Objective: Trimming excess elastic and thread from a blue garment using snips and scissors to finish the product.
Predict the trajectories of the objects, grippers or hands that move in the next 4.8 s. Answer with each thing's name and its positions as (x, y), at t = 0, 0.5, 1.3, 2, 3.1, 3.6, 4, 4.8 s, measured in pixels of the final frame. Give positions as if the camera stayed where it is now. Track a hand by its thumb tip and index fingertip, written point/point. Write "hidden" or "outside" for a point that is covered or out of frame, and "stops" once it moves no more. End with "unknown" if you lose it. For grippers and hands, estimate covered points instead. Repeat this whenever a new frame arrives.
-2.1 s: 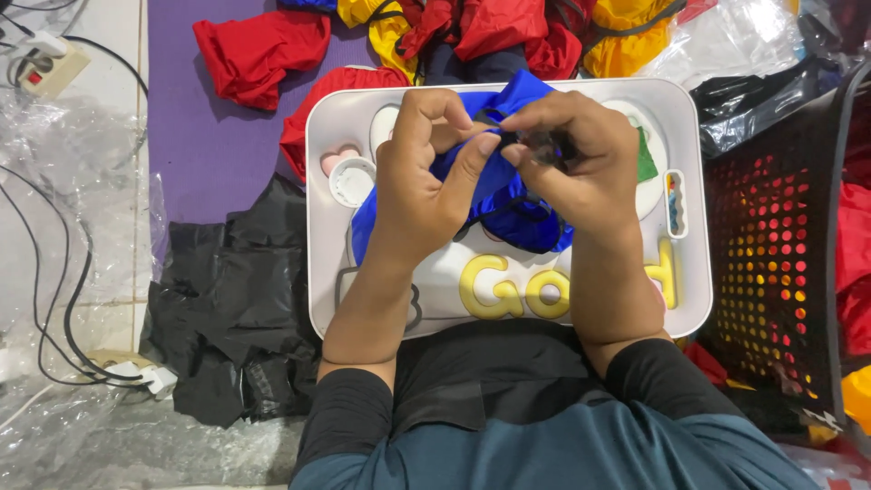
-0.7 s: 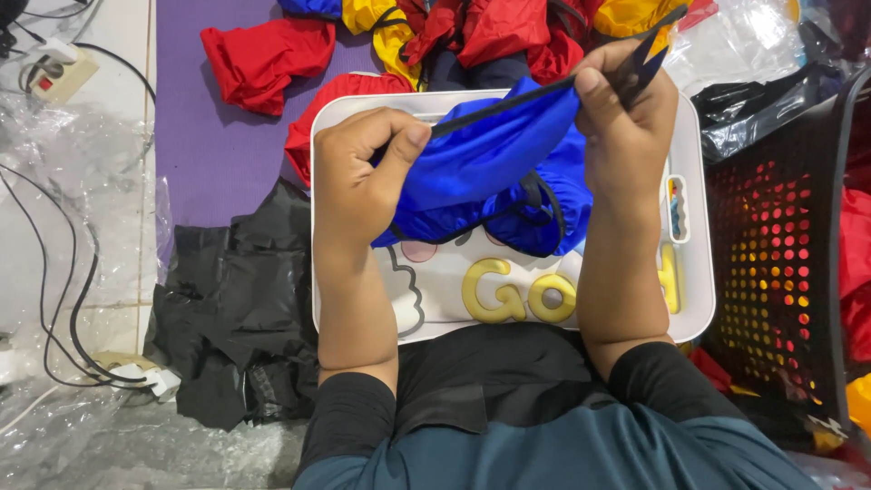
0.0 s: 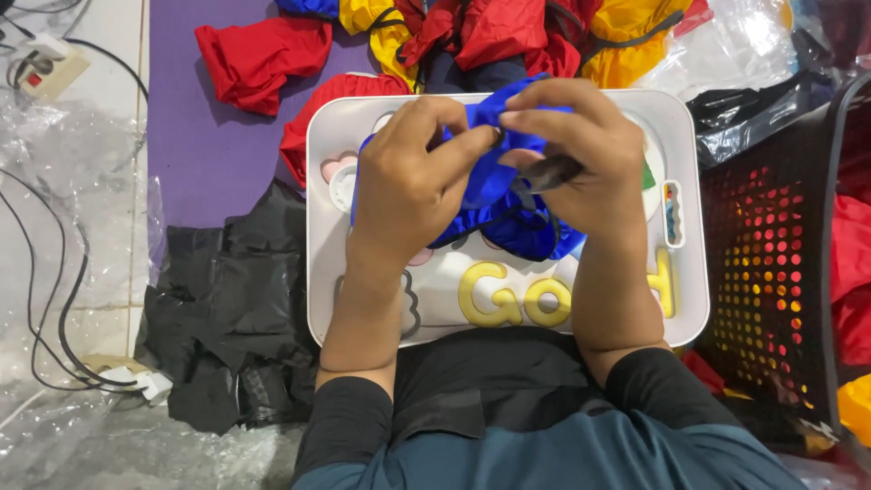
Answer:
blue garment with black elastic trim: (487, 184) (499, 166) (493, 154) (484, 160) (466, 173) (480, 166) (493, 143) (492, 148)
black thread snips: (550, 171) (594, 155) (621, 141) (622, 111) (544, 170) (564, 139) (644, 110) (652, 99)
left hand: (476, 140)/(486, 133) (427, 128)/(428, 132) (385, 128)/(376, 118) (313, 122)/(333, 145) (411, 139)/(425, 133) (422, 158)/(420, 156) (408, 149)/(404, 168) (414, 157)/(406, 149)
right hand: (498, 148)/(516, 121) (561, 102)/(580, 113) (584, 100)/(615, 102) (591, 75)/(600, 75) (507, 173)/(491, 170) (532, 119)/(546, 115) (611, 67)/(635, 89) (593, 78)/(627, 95)

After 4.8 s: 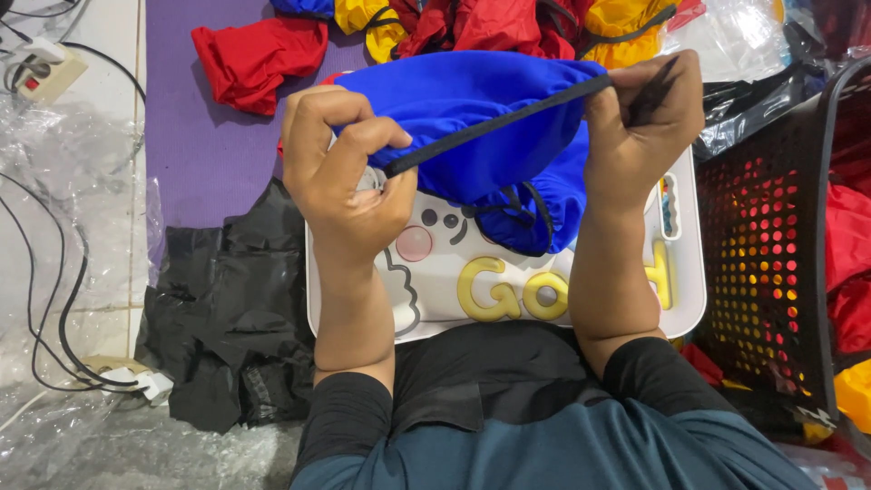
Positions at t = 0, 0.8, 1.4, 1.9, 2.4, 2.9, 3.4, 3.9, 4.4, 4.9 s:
blue garment with black elastic trim: (490, 142) (479, 142) (462, 144) (477, 135) (461, 135) (451, 178) (453, 181) (460, 194) (466, 174) (469, 175)
black thread snips: (651, 93) (626, 83) (523, 167) (588, 139) (654, 119) (653, 100) (656, 91) (595, 124) (567, 135) (612, 148)
left hand: (411, 150)/(404, 141) (404, 133)/(385, 127) (428, 150)/(425, 138) (427, 142)/(420, 124) (354, 117)/(332, 99) (342, 138)/(353, 146) (321, 135)/(334, 143) (442, 145)/(438, 118) (408, 125)/(424, 108) (372, 134)/(383, 138)
right hand: (591, 71)/(626, 89) (586, 97)/(581, 75) (466, 181)/(483, 139) (540, 104)/(557, 104) (592, 86)/(622, 73) (589, 86)/(600, 94) (602, 71)/(608, 80) (524, 105)/(547, 87) (536, 84)/(550, 87) (599, 81)/(606, 93)

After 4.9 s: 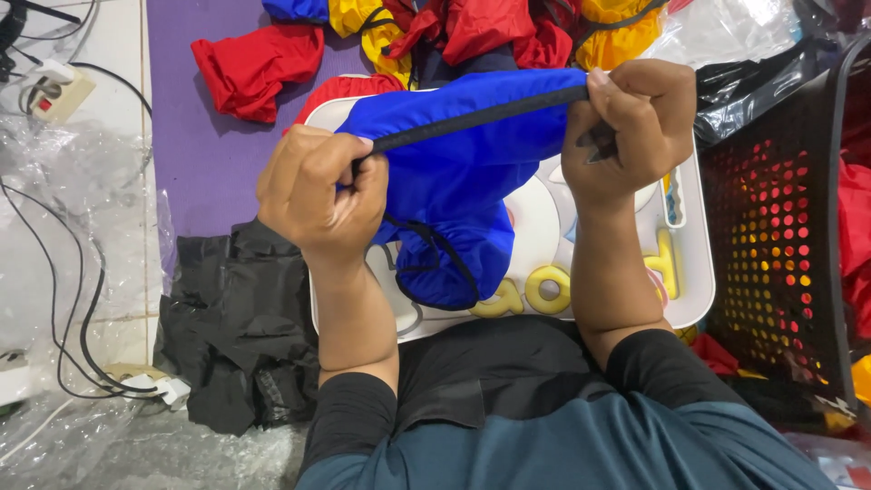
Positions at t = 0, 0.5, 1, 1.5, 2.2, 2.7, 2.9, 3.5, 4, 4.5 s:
blue garment with black elastic trim: (456, 177) (455, 176) (459, 194) (463, 200) (470, 180) (472, 182) (470, 174) (465, 174) (468, 188) (461, 197)
black thread snips: (599, 143) (604, 146) (567, 154) (522, 169) (563, 142) (560, 114) (568, 110) (595, 97) (559, 117) (548, 122)
left hand: (358, 141)/(366, 144) (359, 141)/(367, 150) (403, 131)/(414, 124) (431, 132)/(432, 143) (411, 130)/(417, 144) (436, 130)/(441, 144) (422, 131)/(427, 142) (415, 132)/(420, 135) (438, 137)/(450, 104) (419, 127)/(422, 136)
right hand: (583, 76)/(589, 88) (589, 80)/(593, 91) (488, 144)/(526, 103) (491, 121)/(503, 115) (549, 82)/(565, 96) (541, 89)/(547, 81) (547, 85)/(550, 74) (563, 67)/(575, 74) (530, 93)/(537, 85) (508, 114)/(502, 103)

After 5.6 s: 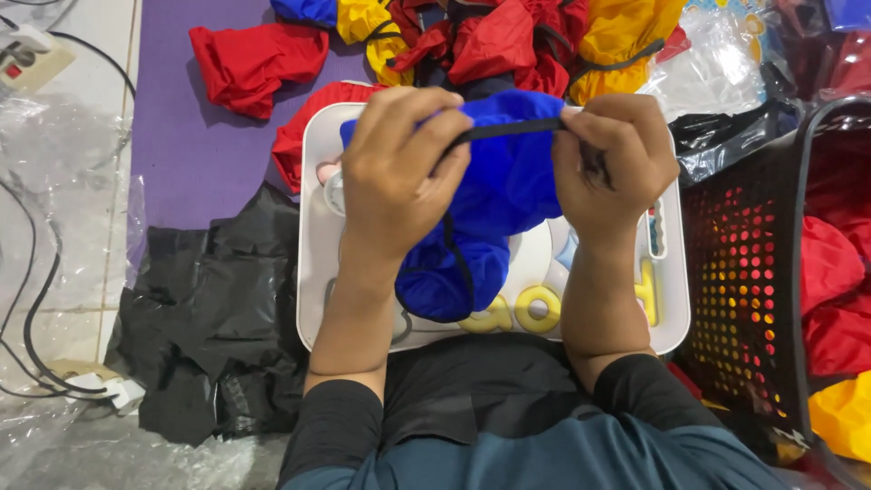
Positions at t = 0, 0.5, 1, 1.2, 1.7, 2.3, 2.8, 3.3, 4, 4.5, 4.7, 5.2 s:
blue garment with black elastic trim: (483, 197) (481, 177) (490, 200) (487, 196) (478, 200) (476, 202) (481, 212) (477, 207) (476, 205) (474, 212) (471, 214) (468, 216)
black thread snips: (593, 163) (639, 180) (578, 207) (589, 209) (597, 206) (598, 207) (565, 202) (588, 215) (610, 209) (591, 173) (590, 160) (608, 143)
left hand: (468, 136)/(468, 126) (434, 138)/(436, 142) (496, 159)/(496, 144) (464, 152)/(464, 153) (459, 156)/(456, 162) (456, 156)/(454, 167) (471, 157)/(474, 158) (474, 156)/(467, 177) (467, 157)/(460, 184) (474, 161)/(479, 143) (468, 166)/(473, 151) (453, 163)/(461, 172)
right hand: (559, 120)/(567, 120) (616, 123)/(627, 137) (551, 151)/(564, 154) (562, 136)/(574, 155) (566, 138)/(582, 158) (561, 144)/(583, 161) (510, 163)/(538, 158) (557, 139)/(563, 155) (563, 144)/(574, 153) (530, 158)/(547, 143) (530, 160)/(532, 157) (560, 145)/(559, 150)

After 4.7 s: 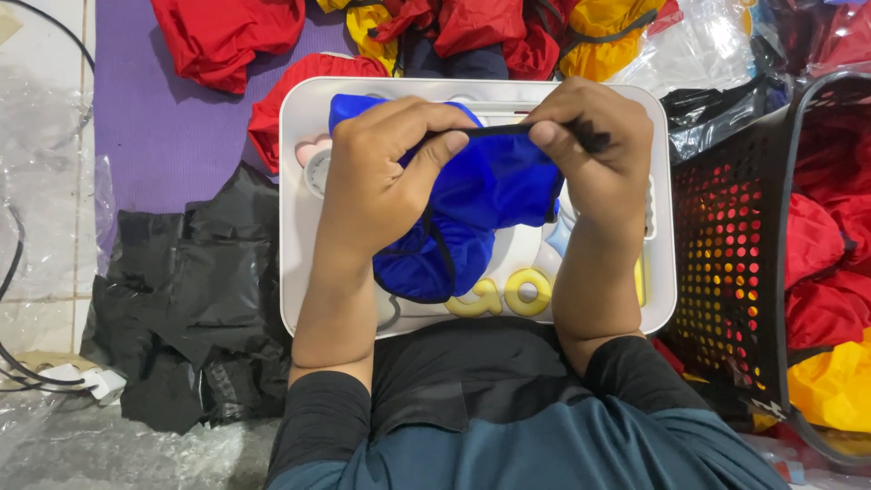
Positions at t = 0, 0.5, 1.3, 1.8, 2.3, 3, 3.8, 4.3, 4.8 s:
blue garment with black elastic trim: (463, 193) (459, 195) (474, 192) (479, 168) (469, 144) (470, 142) (465, 175) (467, 181) (476, 182)
black thread snips: (589, 136) (608, 118) (601, 140) (581, 150) (605, 162) (601, 167) (630, 112) (614, 107) (559, 176)
left hand: (461, 140)/(467, 124) (445, 137)/(453, 147) (481, 120)/(476, 110) (442, 106)/(449, 111) (403, 109)/(408, 138) (445, 116)/(453, 112) (429, 116)/(432, 142) (454, 143)/(449, 135) (479, 121)/(481, 115)
right hand: (525, 135)/(528, 132) (558, 119)/(555, 125) (537, 104)/(559, 83) (548, 89)/(565, 98) (591, 93)/(608, 117) (582, 95)/(585, 92) (584, 103)/(587, 95) (569, 114)/(564, 108) (490, 141)/(533, 117)

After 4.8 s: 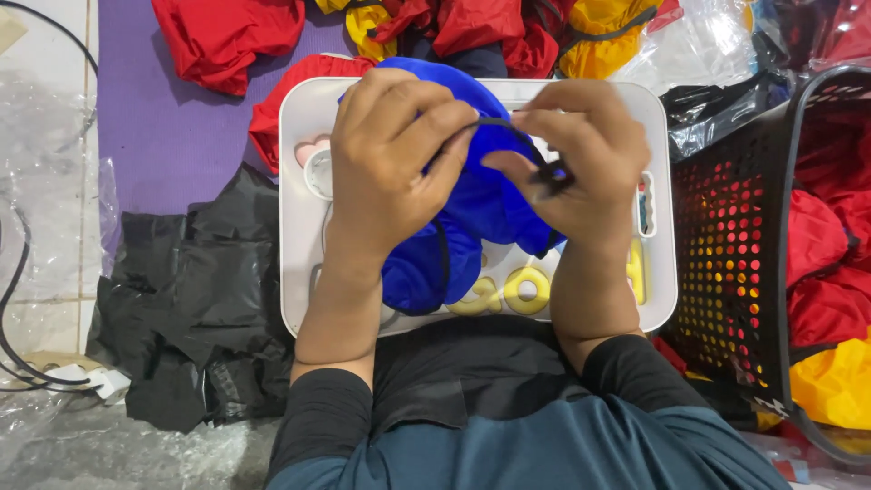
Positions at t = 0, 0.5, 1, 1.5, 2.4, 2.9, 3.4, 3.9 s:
blue garment with black elastic trim: (470, 184) (480, 143) (478, 137) (478, 141) (471, 149) (473, 146) (484, 143) (473, 150)
black thread snips: (553, 177) (619, 149) (639, 147) (623, 141) (632, 90) (602, 156) (577, 157) (598, 146)
left hand: (471, 123)/(472, 117) (424, 117)/(436, 128) (401, 118)/(410, 147) (428, 124)/(440, 106) (423, 119)/(428, 134) (454, 124)/(462, 104) (468, 144)/(468, 130) (448, 134)/(446, 115)
right hand: (483, 143)/(526, 118) (594, 85)/(608, 102) (620, 83)/(631, 107) (577, 102)/(598, 82) (582, 76)/(583, 84) (541, 93)/(573, 83) (539, 108)/(546, 112) (551, 93)/(570, 112)

